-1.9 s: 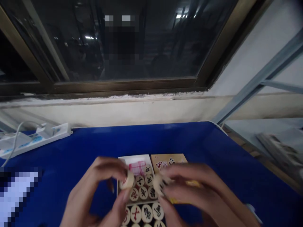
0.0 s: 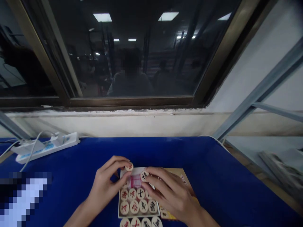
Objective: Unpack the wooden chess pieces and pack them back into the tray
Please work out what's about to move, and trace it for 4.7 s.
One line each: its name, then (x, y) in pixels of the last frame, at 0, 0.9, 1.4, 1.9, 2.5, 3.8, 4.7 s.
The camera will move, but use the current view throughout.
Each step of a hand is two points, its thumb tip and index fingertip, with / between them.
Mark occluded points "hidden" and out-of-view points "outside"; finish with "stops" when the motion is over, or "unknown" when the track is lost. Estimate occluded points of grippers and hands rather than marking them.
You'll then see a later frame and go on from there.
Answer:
wooden chess piece with red 帥 (general): (129, 166) (131, 181) (133, 184) (133, 181) (133, 184) stops
wooden chess piece with black 炮 (cannon): (144, 176) (141, 184) (143, 185) (140, 182) stops
wooden chess piece with red 馬 (horse): hidden outside outside outside outside outside (133, 178)
wooden chess piece with black 炮 (cannon): hidden outside outside outside outside outside (149, 182)
left hand: (128, 172)/(133, 169) (130, 187)/(130, 188) (133, 188)/(130, 189) (132, 184)/(134, 179) (130, 181)/(134, 176) outside (129, 181)/(133, 174)
right hand: (147, 182)/(144, 184) (142, 189)/(142, 186) (141, 190)/(143, 184) (141, 184)/(139, 183) (143, 182)/(139, 181) outside (149, 185)/(145, 177)

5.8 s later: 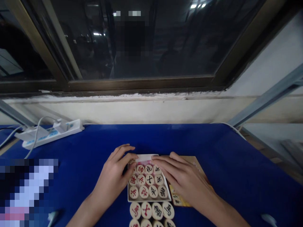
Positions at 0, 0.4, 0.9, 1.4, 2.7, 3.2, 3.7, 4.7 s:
wooden chess piece with red 車 (chariot): (135, 224) (135, 224) (135, 224) (135, 224) hidden hidden (133, 190) (146, 164)
wooden chess piece with black 車 (chariot): (170, 224) (170, 224) (170, 224) (170, 224) hidden hidden (174, 194) (158, 164)

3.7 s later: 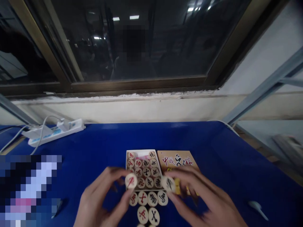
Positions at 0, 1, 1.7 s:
wooden chess piece with red 車 (chariot): (131, 182) (144, 159) (135, 151)
wooden chess piece with black 車 (chariot): (169, 184) (155, 158) (152, 158)
left hand: (129, 188)/(133, 179) (144, 161)/(145, 154) (136, 153)/(137, 147)
right hand: (172, 191)/(166, 180) (157, 160)/(153, 151) (151, 158)/(150, 153)

